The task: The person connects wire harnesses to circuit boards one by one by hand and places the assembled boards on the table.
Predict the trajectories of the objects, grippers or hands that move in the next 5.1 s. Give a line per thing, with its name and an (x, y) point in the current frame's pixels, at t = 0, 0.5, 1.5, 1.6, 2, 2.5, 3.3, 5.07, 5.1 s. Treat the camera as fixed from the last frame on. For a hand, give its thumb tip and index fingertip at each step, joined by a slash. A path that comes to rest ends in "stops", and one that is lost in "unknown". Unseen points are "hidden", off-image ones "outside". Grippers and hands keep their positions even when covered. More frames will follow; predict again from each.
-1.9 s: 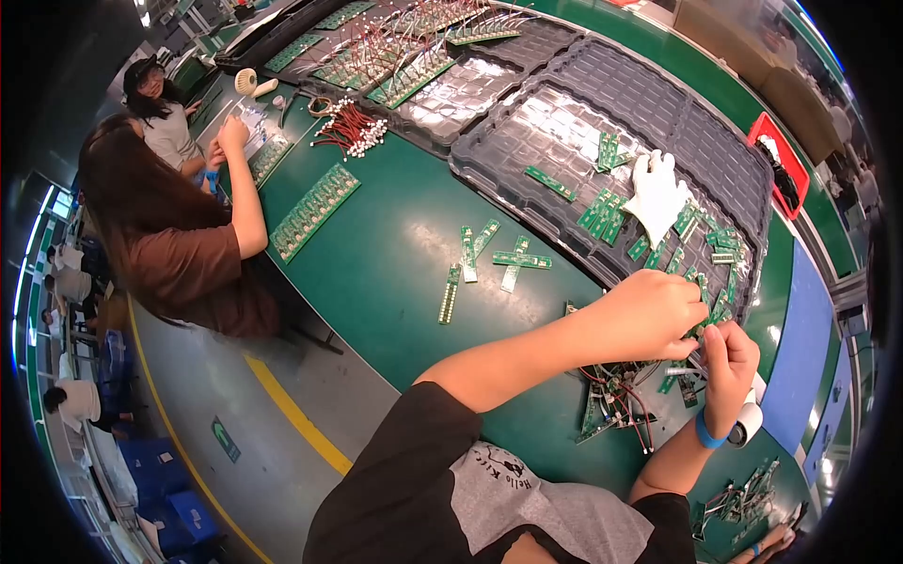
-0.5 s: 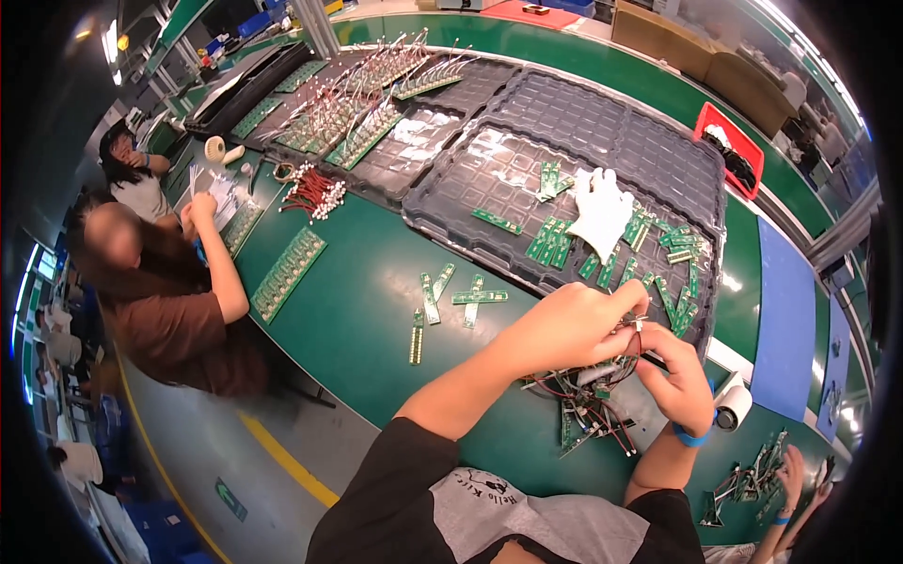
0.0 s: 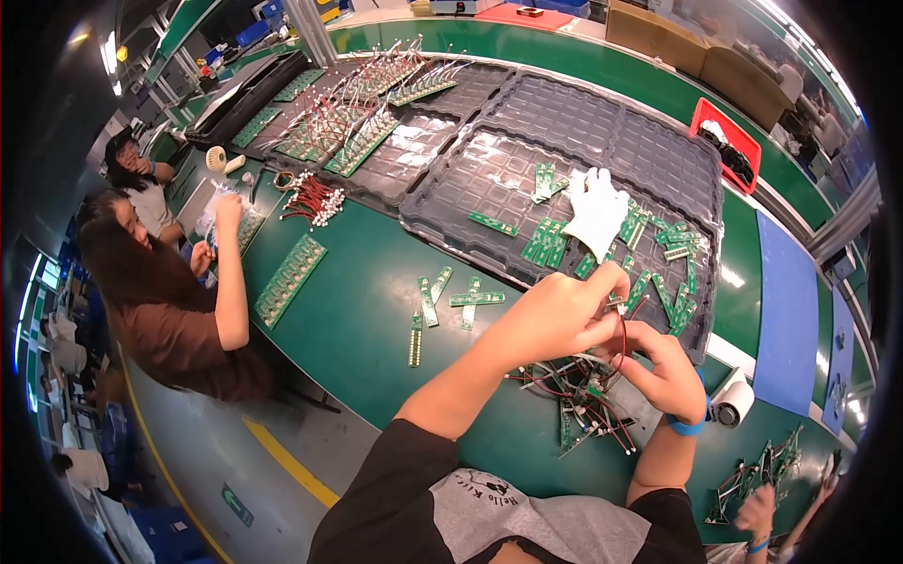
narrow green circuit board: (615, 303) (618, 294) (609, 284) (608, 283) (604, 280) (618, 289) (632, 303) (641, 304) (643, 303)
wire harness with attached green board: (617, 352) (648, 331) (661, 322) (666, 325) (645, 328) (644, 342) (651, 348) stops
left hand: (611, 317)/(613, 292) (614, 303)/(614, 281) (620, 305)/(619, 284) (623, 304)/(627, 281) (600, 281)/(604, 265) (609, 283)/(615, 270) (619, 305)/(632, 286) (632, 314)/(642, 299) (635, 315)/(644, 300)
right hand: (620, 359)/(612, 338) (678, 302)/(677, 285) (700, 296)/(706, 279) (699, 299)/(707, 282) (659, 303)/(670, 292) (651, 319)/(652, 317) (654, 324)/(659, 323) (667, 320)/(665, 323) (669, 320)/(667, 323)

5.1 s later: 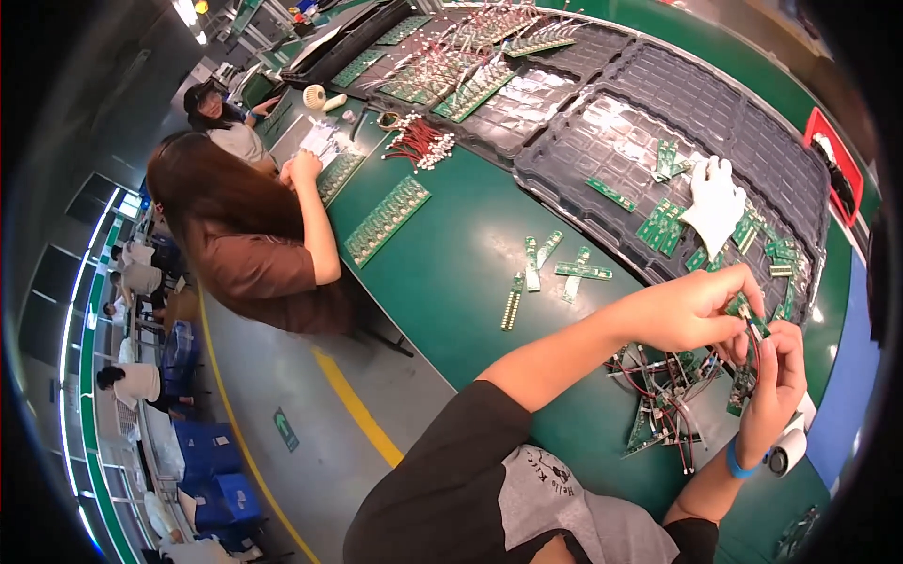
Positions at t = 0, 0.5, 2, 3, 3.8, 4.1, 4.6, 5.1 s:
narrow green circuit board: (749, 317) (751, 317) (747, 325) hidden (752, 454) (743, 502) (760, 507) (776, 510)
wire harness with attached green board: (745, 375) (740, 364) (734, 375) (740, 384) (732, 474) (726, 542) (738, 543) (749, 543)
left hand: (741, 329)/(752, 314) (745, 331)/(748, 307) (747, 342)/(757, 311) (747, 359)/(771, 330) (697, 390)/(743, 338) (578, 282)/(587, 270) (564, 252)/(562, 229) (582, 274)/(576, 245)
right hand: (767, 342)/(764, 345) (762, 342)/(760, 347) (759, 337)/(759, 334) (771, 351)/(773, 348) (760, 463)/(756, 460) (746, 513)/(744, 515) (787, 504)/(793, 499) (738, 312)/(744, 324)

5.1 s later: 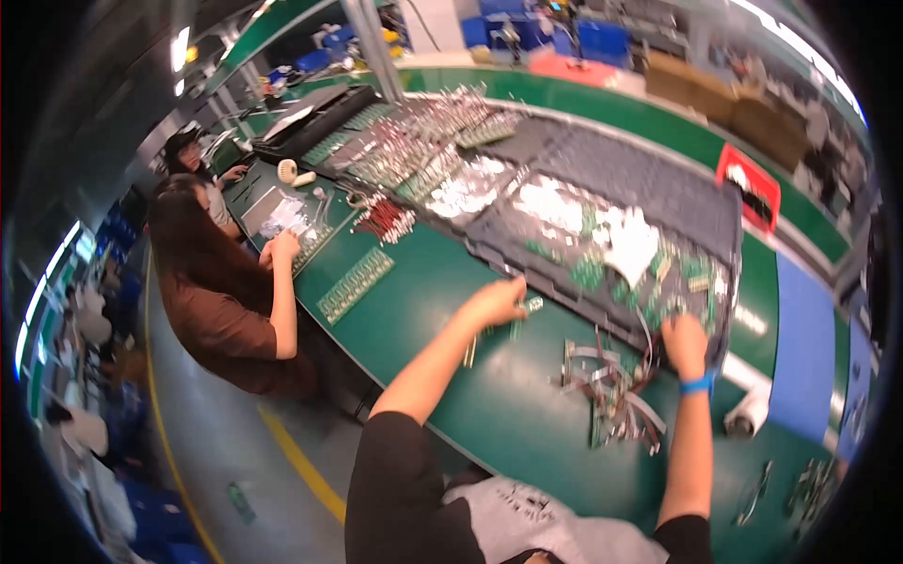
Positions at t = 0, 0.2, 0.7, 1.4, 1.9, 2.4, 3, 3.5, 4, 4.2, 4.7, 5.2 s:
narrow green circuit board: (528, 307) (526, 303) (527, 301) (542, 276) (558, 247) (616, 267) (634, 270) (649, 272) (651, 273) (650, 271) hidden hidden
wire harness with attached green board: (649, 352) (652, 345) (657, 322) (645, 323) (633, 322) (650, 310) (650, 319) (643, 317) (639, 318) (640, 316) (642, 315) (652, 310)
left hand: (530, 317)/(522, 294) (532, 311)/(519, 291) (535, 291)/(510, 282) (537, 300)/(518, 294) (578, 250)/(562, 251) (627, 252)/(618, 258) (650, 276)/(641, 277) (652, 275)/(641, 281) (651, 282)/(637, 284) (651, 280)/(639, 282) (653, 270)/(637, 275) (657, 272)/(643, 276)
right hand: (670, 321)/(679, 331) (664, 313)/(671, 324) (689, 273)/(687, 285) (677, 289)/(669, 284) (661, 289)/(653, 282) (656, 285)/(649, 281) (651, 298)/(648, 294) (654, 301)/(653, 298) (649, 300)/(654, 309) (648, 296)/(651, 305) (654, 288)/(655, 299) (659, 288)/(659, 298)

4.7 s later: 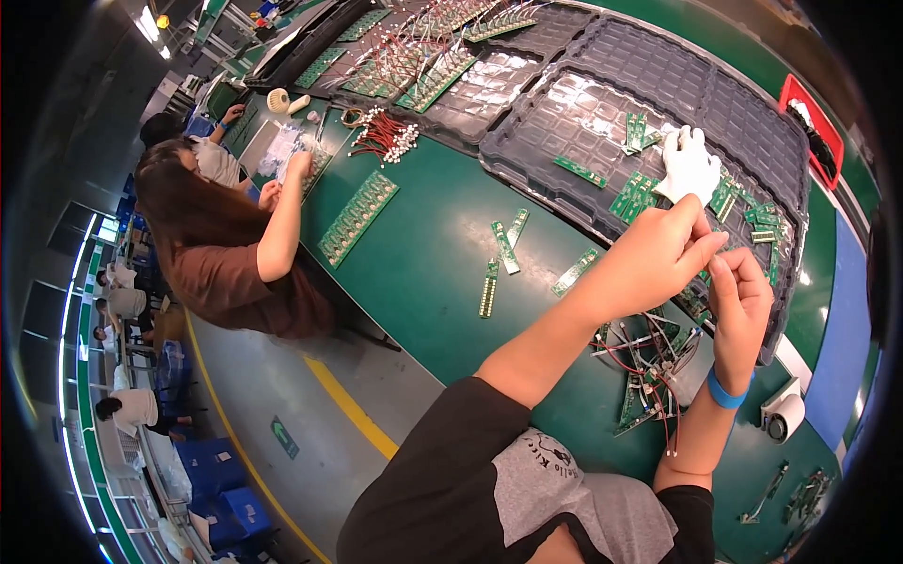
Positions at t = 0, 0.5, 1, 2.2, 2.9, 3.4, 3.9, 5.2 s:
narrow green circuit board: hidden hidden hidden (735, 237) (724, 239) (713, 241) (719, 235) (723, 249)
wire harness with attached green board: (697, 303) (711, 296) (713, 300) (717, 296) (721, 295) (721, 289) (736, 291) (742, 305)
left hand: (720, 242)/(699, 243) (724, 243)/(706, 243) (728, 248)/(708, 242) (715, 259)/(725, 232) (712, 269)/(727, 239) (700, 243)/(707, 211) (685, 231)/(695, 198) (681, 224)/(682, 204)
right hand: (717, 262)/(715, 277) (722, 262)/(720, 275) (727, 260)/(724, 278) (743, 249)/(735, 260) (727, 264)/(725, 282) (735, 287)/(725, 260) (725, 283)/(712, 270) (722, 277)/(715, 283)

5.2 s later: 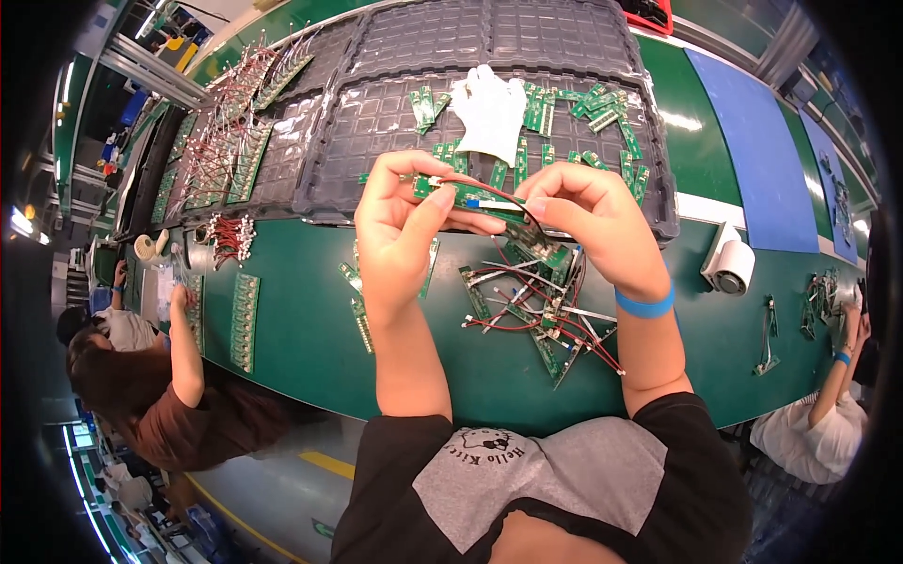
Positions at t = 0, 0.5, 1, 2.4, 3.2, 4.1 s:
narrow green circuit board: (466, 196) (472, 195) (475, 194) hidden (791, 320) (791, 320)
wire harness with attached green board: (533, 234) (542, 237) (548, 238) hidden (782, 337) (782, 337)
narrow green circuit board: (427, 268) hidden hidden (425, 263) (448, 218) (489, 257)
wire harness with attached green board: hidden hidden hidden (556, 271) (558, 273) (571, 314)
left hand: (442, 189)/(437, 166) (444, 192)/(446, 164) (447, 192)/(449, 163) (423, 245)/(400, 248) (456, 234)/(435, 236) (498, 230)/(504, 190)
right hand: (530, 205)/(529, 213) (530, 201)/(527, 208) (530, 202)/(528, 212) (755, 317)/(758, 304) (586, 266)/(584, 268) (540, 242)/(522, 237)

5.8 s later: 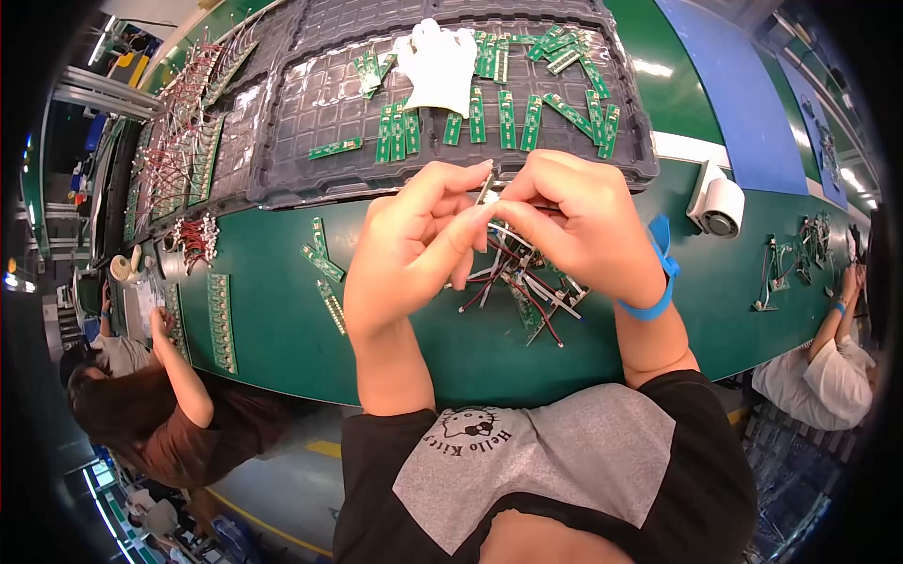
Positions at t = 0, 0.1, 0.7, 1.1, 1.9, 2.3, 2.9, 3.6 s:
narrow green circuit board: (480, 202) (475, 202) (472, 179) (475, 172) (461, 190) (453, 186) (467, 186) (512, 205)
wire harness with attached green board: (550, 268) (553, 256) (546, 257) (540, 252) (551, 262) (550, 252) (555, 252) (580, 252)
left hand: (481, 212)/(487, 173) (482, 220)/(485, 165) (468, 197)/(471, 166) (467, 192)/(475, 165) (459, 201)/(452, 179) (449, 200)/(440, 180) (448, 196)/(462, 151) (521, 220)/(525, 195)
right hand: (505, 207)/(528, 205) (507, 196)/(524, 192) (516, 191)/(515, 184) (512, 188)/(507, 176) (524, 179)/(516, 168) (529, 194)/(511, 186) (568, 205)/(542, 211) (576, 201)/(571, 220)

